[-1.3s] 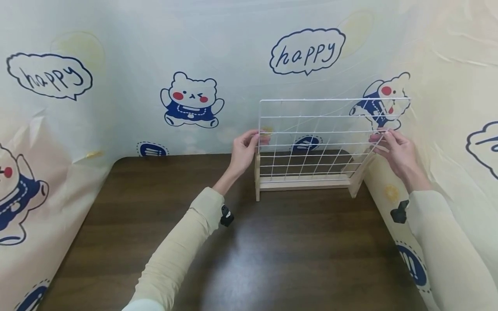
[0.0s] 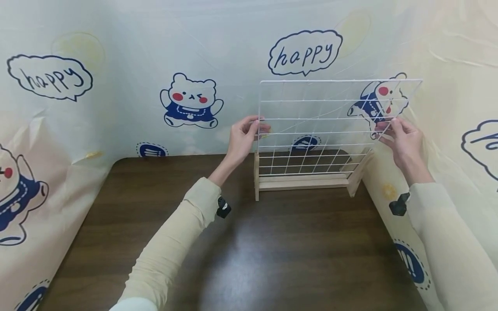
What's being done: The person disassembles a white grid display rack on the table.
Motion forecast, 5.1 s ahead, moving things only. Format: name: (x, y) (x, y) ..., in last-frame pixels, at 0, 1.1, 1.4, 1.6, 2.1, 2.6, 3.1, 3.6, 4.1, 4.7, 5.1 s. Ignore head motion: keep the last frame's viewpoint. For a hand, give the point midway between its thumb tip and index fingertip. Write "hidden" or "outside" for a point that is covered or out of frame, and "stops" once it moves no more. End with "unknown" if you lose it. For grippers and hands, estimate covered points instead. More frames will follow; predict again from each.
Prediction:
white wire grid panel: (320, 138) (325, 126) (326, 124) (328, 121) (332, 113) (334, 107) (337, 103) (337, 104) (333, 108) (331, 112) (325, 119)
left hand: (255, 119) (255, 103) (255, 100) (255, 96) (258, 85) (257, 78) (257, 72) (259, 73) (255, 75) (253, 78) (249, 84)
right hand: (382, 119) (393, 101) (395, 98) (398, 95) (405, 86) (411, 76) (415, 72) (418, 72) (414, 75) (408, 81) (399, 89)

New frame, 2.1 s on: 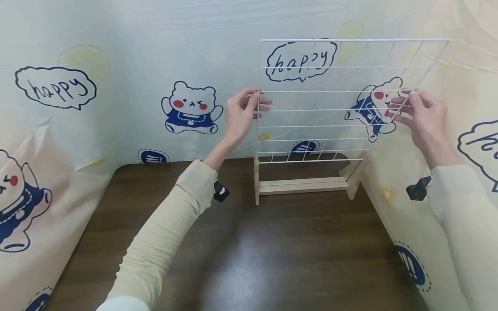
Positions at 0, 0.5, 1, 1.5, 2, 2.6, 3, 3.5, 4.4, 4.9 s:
white wire grid panel: (328, 117) (330, 112) (332, 107) (333, 108) (329, 112) (327, 116) (321, 123) (313, 129) (297, 141) (290, 147)
left hand: (255, 91) (254, 84) (254, 79) (256, 80) (252, 82) (251, 85) (246, 91) (240, 98) (226, 111) (218, 118)
right hand: (398, 90) (404, 81) (408, 76) (410, 76) (406, 80) (401, 85) (393, 93) (383, 101) (358, 118) (349, 123)

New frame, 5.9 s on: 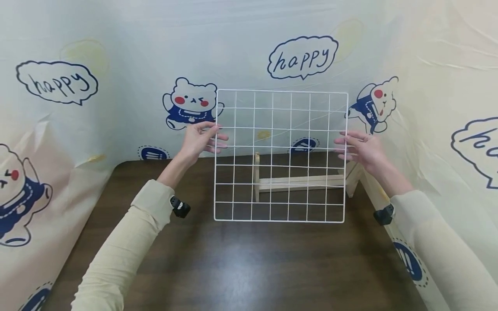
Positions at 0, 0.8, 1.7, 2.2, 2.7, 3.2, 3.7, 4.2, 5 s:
white wire grid panel: (281, 156) (273, 165) (255, 169) (242, 173) (228, 178) (219, 182) (213, 185) (204, 188) (195, 192)
left hand: (212, 127) (206, 136) (189, 145) (174, 150) (161, 154) (153, 164) (146, 170) (137, 172) (131, 180)
right hand: (333, 135) (327, 145) (308, 152) (294, 155) (281, 161) (272, 166) (262, 172) (253, 173) (241, 177)

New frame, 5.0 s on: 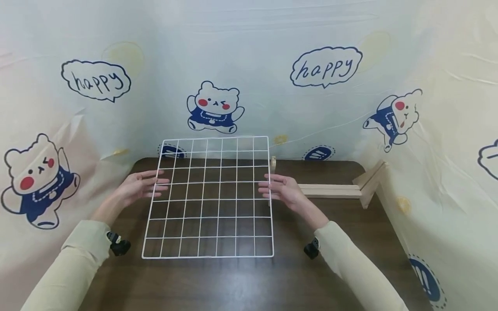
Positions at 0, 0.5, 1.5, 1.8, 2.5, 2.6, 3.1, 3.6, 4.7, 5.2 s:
white wire grid panel: (212, 191) (205, 191) (204, 193) (203, 196) (203, 197) (203, 197) (204, 200) stops
left hand: (153, 176) (148, 177) (151, 178) (149, 180) (149, 183) (149, 184) (150, 187) (151, 190) stops
right hand: (259, 180) (250, 182) (250, 188) (250, 191) (247, 194) (246, 194) (247, 197) stops

